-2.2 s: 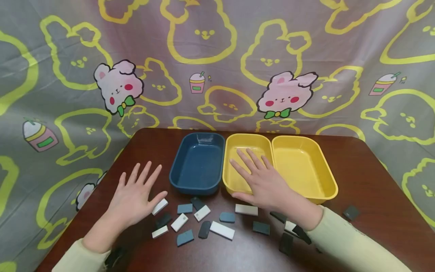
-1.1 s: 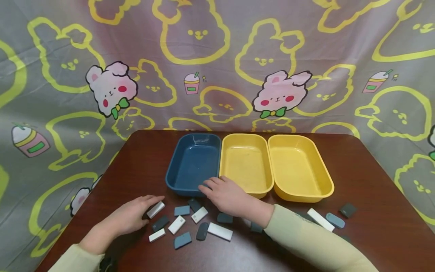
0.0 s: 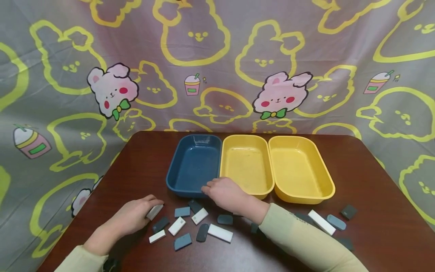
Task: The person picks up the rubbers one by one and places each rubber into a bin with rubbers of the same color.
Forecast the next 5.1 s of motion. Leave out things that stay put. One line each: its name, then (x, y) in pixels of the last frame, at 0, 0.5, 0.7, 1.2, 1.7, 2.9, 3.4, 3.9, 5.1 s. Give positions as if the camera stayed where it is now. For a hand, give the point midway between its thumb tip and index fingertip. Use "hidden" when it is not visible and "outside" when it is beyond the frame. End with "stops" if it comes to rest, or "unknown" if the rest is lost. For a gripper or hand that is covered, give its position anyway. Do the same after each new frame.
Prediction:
white rubber: (154, 212) (153, 208) (150, 197) (167, 158) (187, 145) hidden hidden hidden (191, 154)
left hand: (155, 214) (154, 210) (151, 199) (168, 160) (188, 148) unknown

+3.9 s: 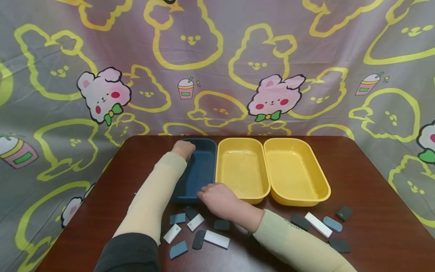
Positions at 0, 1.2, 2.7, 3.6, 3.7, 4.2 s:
black rubber: (155, 232) (155, 232) (152, 233) (152, 221) (151, 216) (158, 193)
left hand: (188, 157) (148, 181) (153, 237) (153, 223) (153, 218) (159, 195)
right hand: (203, 199) (201, 198) (201, 199) (201, 199) (200, 198) (219, 187)

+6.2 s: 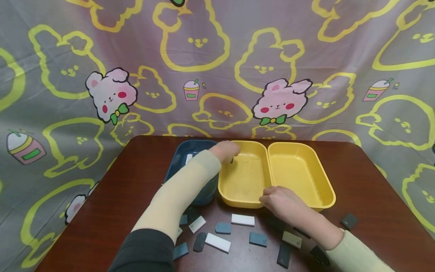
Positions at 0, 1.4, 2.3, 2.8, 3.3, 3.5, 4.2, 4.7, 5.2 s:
narrow white rubber: (153, 246) (153, 246) (153, 246) (153, 246) (153, 246) (153, 246) (155, 248) (153, 246) (151, 231)
left hand: (232, 157) (233, 160) (195, 166) (157, 208) (151, 251) (151, 256) (156, 253) (156, 251) (153, 233)

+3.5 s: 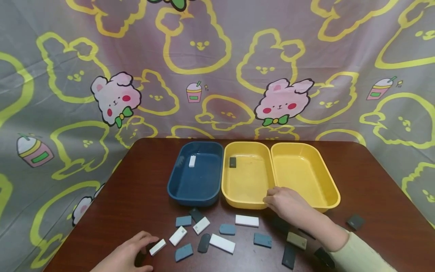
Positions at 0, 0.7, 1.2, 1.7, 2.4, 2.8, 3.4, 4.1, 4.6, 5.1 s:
narrow white rubber: (158, 247) (159, 249) (158, 247) (156, 232) (171, 192) (188, 171) (201, 156) (203, 149) (203, 155) (204, 161)
left hand: (156, 256) (161, 253) (160, 251) (157, 234) (172, 196) (189, 174) (202, 158) (205, 152) (202, 157) (204, 160)
right hand: (268, 206) (267, 206) (267, 206) (263, 208) (225, 198) (211, 205) (213, 201) stops

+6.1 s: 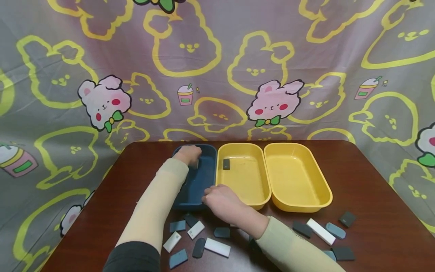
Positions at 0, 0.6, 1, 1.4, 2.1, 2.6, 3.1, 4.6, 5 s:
blue rubber: (177, 225) (177, 225) (177, 225) (177, 225) (177, 225) (181, 224) (181, 224) (172, 222) (151, 209)
left hand: (196, 163) (190, 158) (177, 162) (162, 183) (175, 227) (179, 229) (180, 228) (172, 224) (153, 211)
right hand: (206, 204) (205, 203) (206, 203) (204, 203) (242, 190) (281, 188) (314, 198) (321, 212) (322, 212)

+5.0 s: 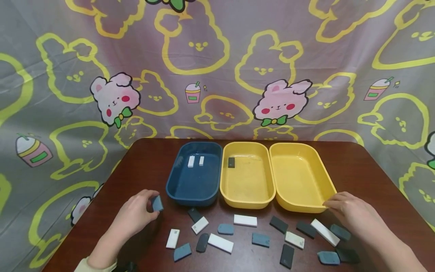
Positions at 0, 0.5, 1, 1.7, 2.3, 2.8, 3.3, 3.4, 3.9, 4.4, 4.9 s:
blue rubber: (157, 203) (179, 173) (235, 157) (280, 162) hidden hidden hidden hidden hidden hidden hidden
left hand: (158, 205) (181, 174) (238, 160) (283, 160) (280, 164) stops

